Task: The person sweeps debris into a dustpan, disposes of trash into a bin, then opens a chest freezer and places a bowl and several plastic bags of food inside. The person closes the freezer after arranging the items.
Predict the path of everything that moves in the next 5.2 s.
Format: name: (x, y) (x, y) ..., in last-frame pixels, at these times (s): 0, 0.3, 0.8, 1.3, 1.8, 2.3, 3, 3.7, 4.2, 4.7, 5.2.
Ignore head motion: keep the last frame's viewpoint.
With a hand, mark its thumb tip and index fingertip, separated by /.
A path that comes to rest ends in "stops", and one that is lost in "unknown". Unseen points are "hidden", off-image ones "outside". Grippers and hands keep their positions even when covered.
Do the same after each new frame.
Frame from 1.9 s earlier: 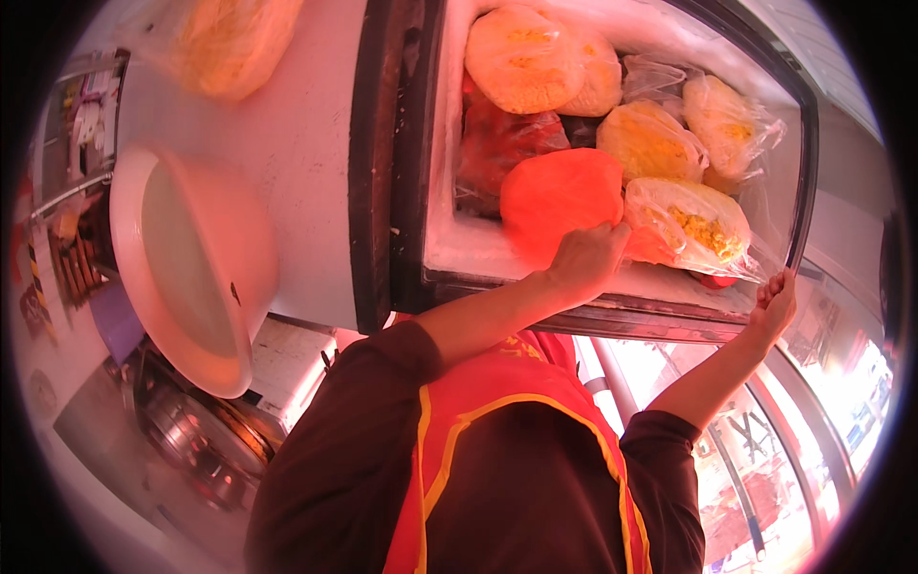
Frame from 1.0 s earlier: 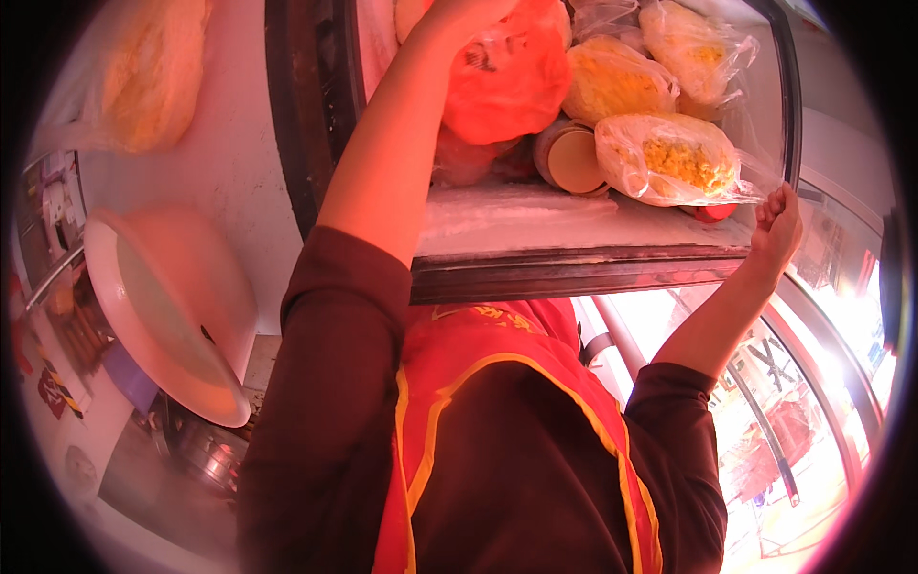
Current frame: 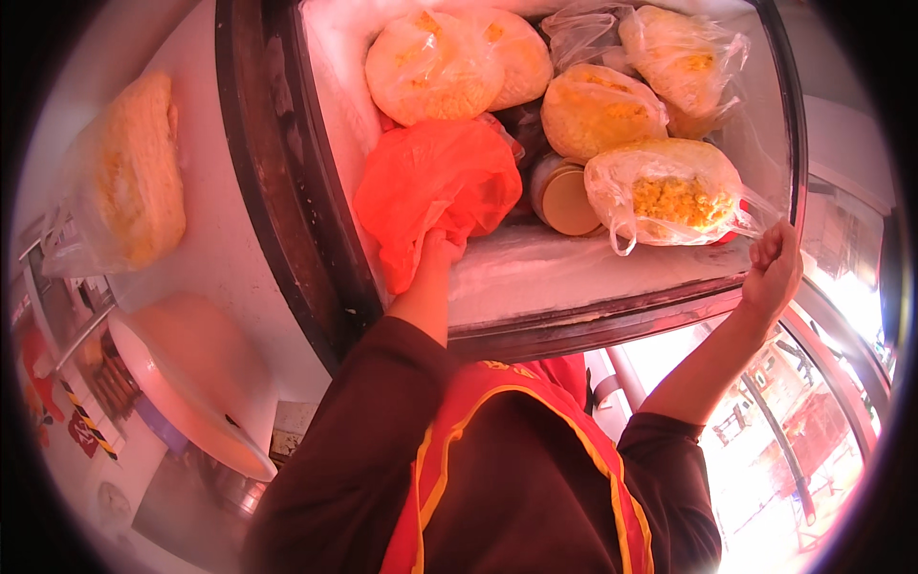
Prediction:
red plastic bag: (435, 187) (430, 174) (517, 39) (526, 37) stops
clear bag of corn kernels: (664, 192) (668, 194) (678, 198) (667, 191) (663, 187) (668, 189) (679, 211) (578, 263) (438, 243) (461, 218) (457, 219)
clear bag of dark meat: hidden hidden hidden hidden hidden hidden (496, 201) (39, 311) (80, 333) (102, 318) (105, 319)
left hand: (449, 214)/(452, 213) (440, 201)/(443, 198) (532, 39)/(541, 33) (444, 134)/(452, 134) (431, 203)/(423, 210) (449, 218)/(443, 227) (456, 196)/(454, 221) unknown
right hand: (785, 220)/(776, 236) (773, 212)/(765, 232) (773, 212)/(764, 233) (776, 217)/(769, 233) (783, 231)/(773, 248) (776, 226)/(766, 247) (766, 181)/(759, 201) (720, 213)/(707, 235) (515, 198)/(517, 217) (487, 208)/(488, 219) (479, 219)/(481, 232)

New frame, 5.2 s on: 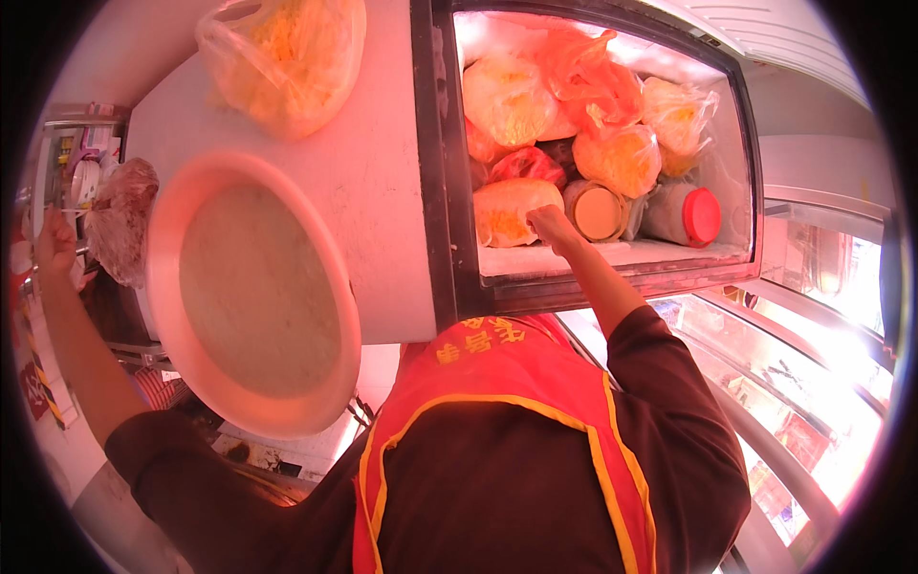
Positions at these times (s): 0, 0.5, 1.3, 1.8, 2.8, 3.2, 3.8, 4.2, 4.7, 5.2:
red plastic bag: (592, 79) (592, 79) (592, 79) (592, 79) (587, 65) (599, 71) (570, 175) (560, 178) (554, 203) (565, 210)
clear bag of corn kernels: (516, 212) (517, 212) (515, 195) (501, 195) stops
clear bag of dark meat: (122, 222) (165, 172) (180, 156) stops
left hand: (55, 205)/(55, 212) (93, 188)/(99, 192) (115, 169)/(119, 172) (114, 168)/(118, 172) (139, 165)/(142, 166) (140, 166)/(145, 165) (140, 158)/(146, 157) (142, 153)/(146, 156) (145, 154)/(148, 157) (125, 282)/(126, 280)
right hand: (530, 217)/(531, 227) (516, 223)/(526, 237) (519, 209)/(530, 212) (487, 220)/(496, 222) (584, 73)/(599, 38) (639, 94)/(633, 90) (585, 190)/(582, 186) (572, 208)/(565, 195) (556, 213)/(554, 209) (524, 151)/(515, 144)

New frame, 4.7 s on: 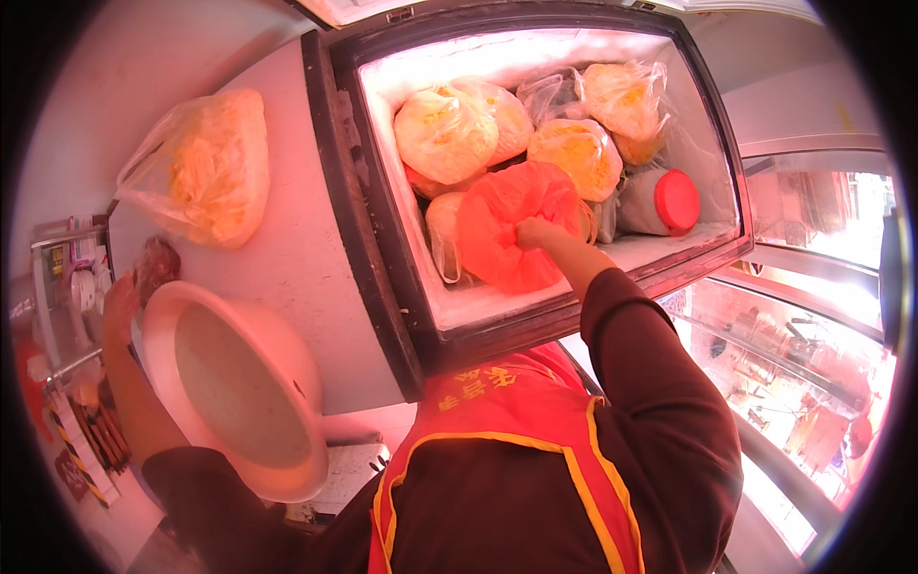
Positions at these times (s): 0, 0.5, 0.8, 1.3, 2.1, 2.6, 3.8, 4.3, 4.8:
red plastic bag: (516, 225) (511, 245) stops
large plastic bowl: (235, 390) (235, 390) (245, 381) (246, 388) (500, 183) (557, 137) (554, 145) (551, 151) (553, 165)
left hand: (123, 273)/(127, 272) (134, 395)/(135, 391) (205, 452)/(219, 442) (185, 456)/(194, 438) (259, 193)/(295, 181) (439, 116)/(451, 133) (458, 122)/(467, 141) (452, 128)/(461, 147) (453, 145)/(461, 168)
right hand: (520, 235)/(519, 231) (447, 200)/(439, 194) (247, 294)/(246, 287) (243, 281)/(263, 286) (642, 100)/(619, 106) (652, 117)/(637, 130) (636, 134)/(627, 143) (637, 140)/(627, 152) (643, 165)/(631, 174)

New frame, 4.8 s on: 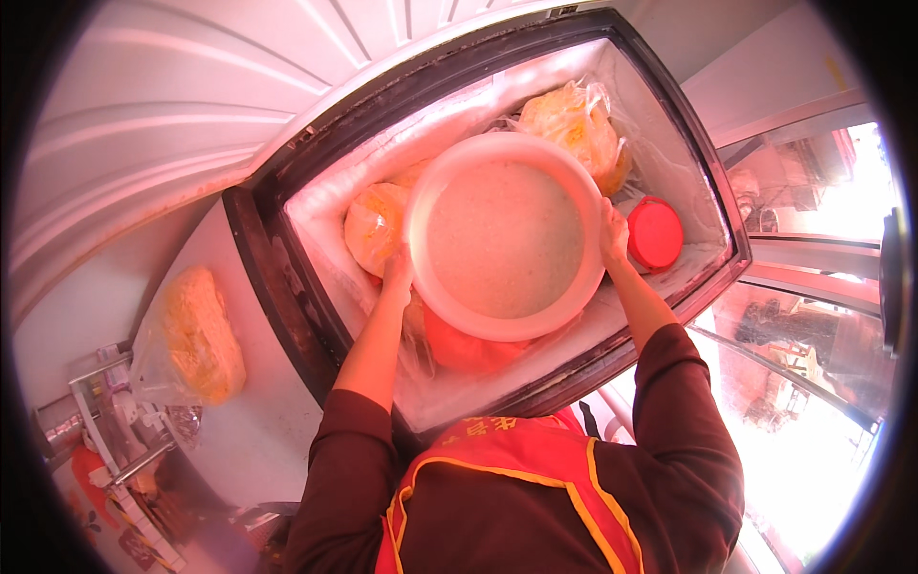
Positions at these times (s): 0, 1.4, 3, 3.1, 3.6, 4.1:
large plastic bowl: (505, 237) (435, 382) hidden hidden hidden hidden
white chest freezer lid: (215, 86) hidden (402, 338) stops
large clear bag of yellow food: (195, 336) (195, 336) (192, 363) (200, 355) (336, 429) (548, 320)
left hand: (405, 238)/(420, 257) (309, 449)/(311, 438) (295, 496)/(311, 491) (290, 496)/(307, 489) (283, 483)/(293, 474) (281, 483)/(293, 473)

